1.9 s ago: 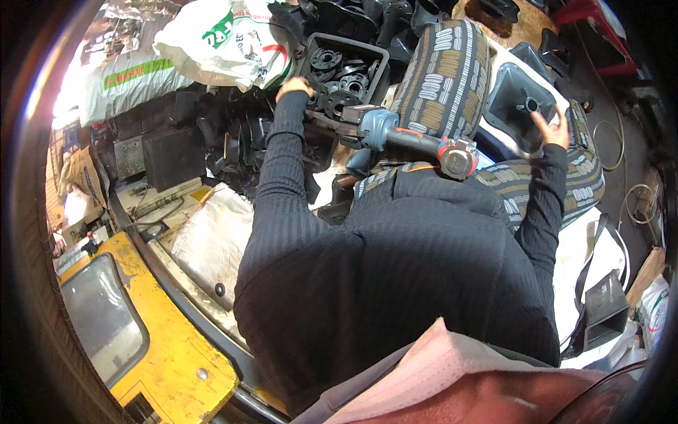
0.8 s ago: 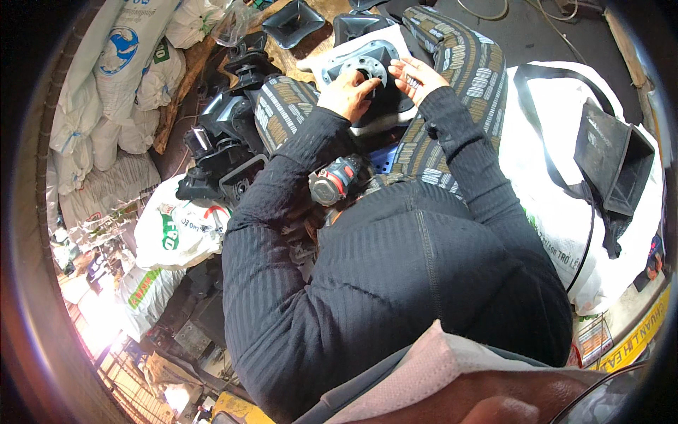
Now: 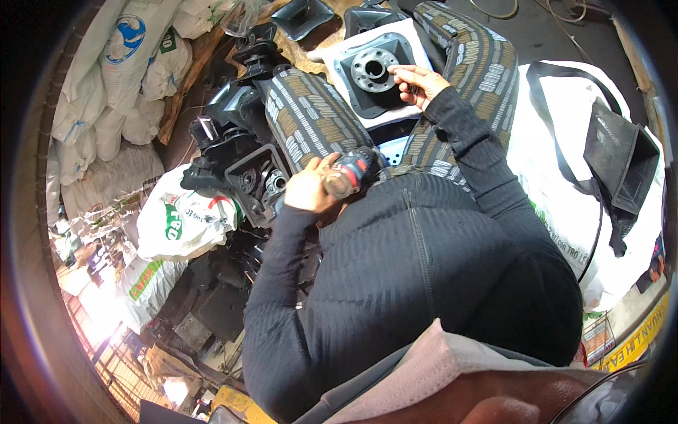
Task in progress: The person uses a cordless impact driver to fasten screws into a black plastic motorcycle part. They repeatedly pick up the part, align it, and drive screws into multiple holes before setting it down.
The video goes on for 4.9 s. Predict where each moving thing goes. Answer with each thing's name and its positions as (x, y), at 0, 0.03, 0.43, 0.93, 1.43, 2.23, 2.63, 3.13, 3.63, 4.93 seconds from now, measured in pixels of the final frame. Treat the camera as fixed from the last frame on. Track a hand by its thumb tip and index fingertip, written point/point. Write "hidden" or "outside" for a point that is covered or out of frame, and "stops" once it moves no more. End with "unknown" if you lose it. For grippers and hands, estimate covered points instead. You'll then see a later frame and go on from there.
cordless impact driver: (350, 173) (353, 171) (300, 130) (307, 137) (284, 121) (267, 103) (262, 97) (269, 107) (281, 117) (293, 146)
black plastic horn-shaped part: (375, 74) (375, 74) (375, 74) (375, 74) (374, 71) (377, 67) (378, 67) (376, 68) (376, 69) (392, 63)
handful of silver screws: (414, 89) (411, 93) (409, 95) (406, 98) hidden hidden hidden hidden hidden (408, 103)
left hand: (335, 190)/(337, 155) (342, 190)/(340, 154) (331, 152)/(325, 141) (337, 148)/(331, 134) (319, 125)/(307, 101) (315, 101)/(304, 84) (319, 96)/(310, 78) (309, 90)/(312, 68) (326, 93)/(320, 76) (345, 149)/(341, 131)
right hand: (403, 72)/(393, 68) (399, 78)/(388, 74) (396, 74)/(388, 76) (393, 76)/(386, 81) (398, 57)/(396, 65) (377, 56)/(386, 68) (375, 57)/(382, 70) (380, 68)/(387, 78) (380, 76)/(387, 85) (404, 82)/(384, 83)

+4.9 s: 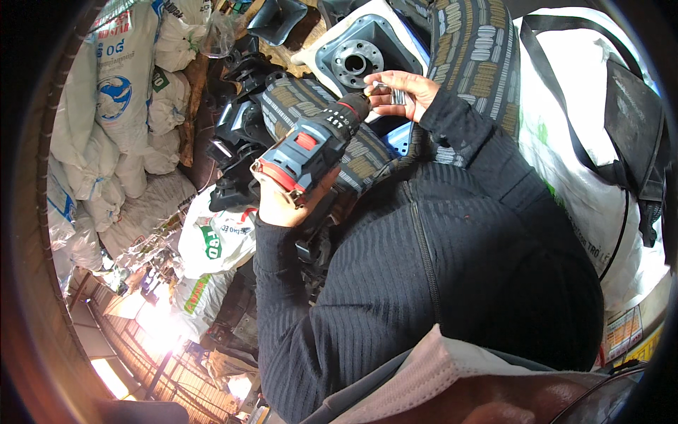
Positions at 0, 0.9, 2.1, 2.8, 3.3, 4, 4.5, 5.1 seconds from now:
cordless impact driver: (309, 148) (306, 172) (301, 119) (317, 114) (308, 120) (340, 146) (358, 157) (332, 105)
black plastic horn-shaped part: (366, 58) (366, 58) (363, 62) (362, 62) (376, 56) stops
round black flange with holes: (356, 64) (356, 64) (359, 68) (358, 72) (373, 59) (373, 54) (373, 54) (368, 59)
handful of silver screws: (397, 96) (404, 114) hidden hidden (413, 88) (410, 91) (407, 95) hidden
left hand: (335, 171)/(326, 154) (327, 193)/(319, 171) (315, 145)/(298, 117) (323, 136)/(321, 104) (329, 143)/(322, 125) (354, 168)/(350, 149) (359, 170)/(346, 126) (346, 130)/(338, 111)
right hand: (386, 75)/(367, 80) (381, 106)/(378, 112) (383, 67)/(387, 70) (380, 69)/(380, 74) (411, 70)/(403, 61) (404, 74)/(394, 66) (398, 79)/(385, 70) (388, 48)/(385, 57)

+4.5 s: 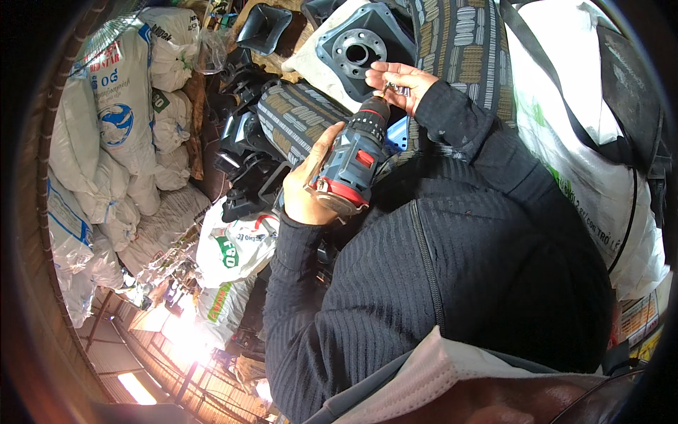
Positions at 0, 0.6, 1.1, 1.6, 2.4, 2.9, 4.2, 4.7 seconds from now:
cordless impact driver: (353, 159) (319, 118) (325, 126) (342, 143) (328, 165) (328, 155) (294, 128) (308, 153)
black plastic horn-shaped part: (363, 50) (362, 50) (356, 57) (359, 60) (348, 59) (341, 64) (344, 62) (344, 50)
round black flange with holes: (358, 53) (356, 58) (346, 73) (351, 77) (345, 54) (334, 64) (338, 67) (335, 60)
handful of silver screws: (398, 89) hidden hidden hidden hidden (384, 93) hidden hidden
left hand: (355, 172)/(337, 129) (337, 133)/(327, 116) (323, 136)/(323, 114) (350, 139)/(337, 89) (336, 189)/(311, 165) (331, 183)/(323, 169) (309, 144)/(296, 129) (313, 148)/(301, 113)
right hand: (387, 74)/(373, 67) (373, 44)/(373, 53) (365, 61)/(366, 76) (369, 63)/(366, 79) (363, 36)/(367, 41) (374, 80)/(355, 70) (355, 60)/(362, 62) (353, 61)/(361, 65)

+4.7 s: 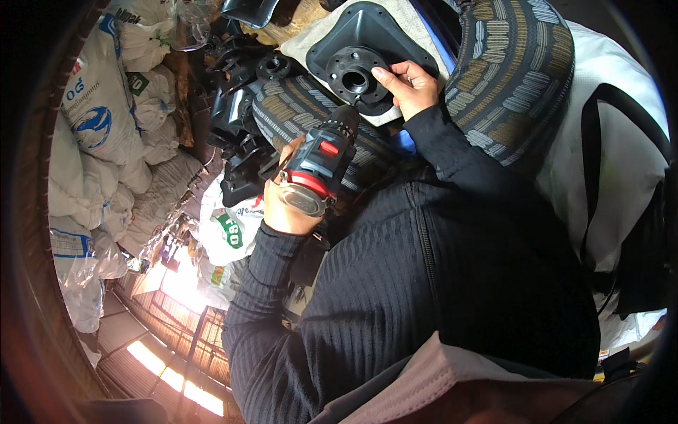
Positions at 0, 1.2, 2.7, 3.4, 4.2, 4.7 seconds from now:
cordless impact driver: (318, 162) (372, 175) stops
black plastic horn-shaped part: (368, 60) (239, 155) (234, 111) stops
round black flange with holes: (356, 76) (231, 168) (227, 100) (227, 100) (227, 100) hidden
handful of silver screws: hidden hidden (418, 78) (428, 63) (414, 80) (472, 63)
black plastic horn-shaped part with flange: (250, 10) hidden outside (243, 19) (279, 21) (279, 21)
black plastic horn-shaped part: outside outside outside outside outside (354, 100)
left hand: (330, 181)/(316, 142) (237, 178)/(245, 177) (266, 4)/(263, 6) (236, 35)/(235, 38) outside (374, 60)/(364, 55)
right hand: (375, 70)/(383, 73) (288, 108)/(283, 99) (413, 66)/(404, 50) (420, 49)/(411, 30) (407, 65)/(396, 49) (467, 52)/(457, 20)

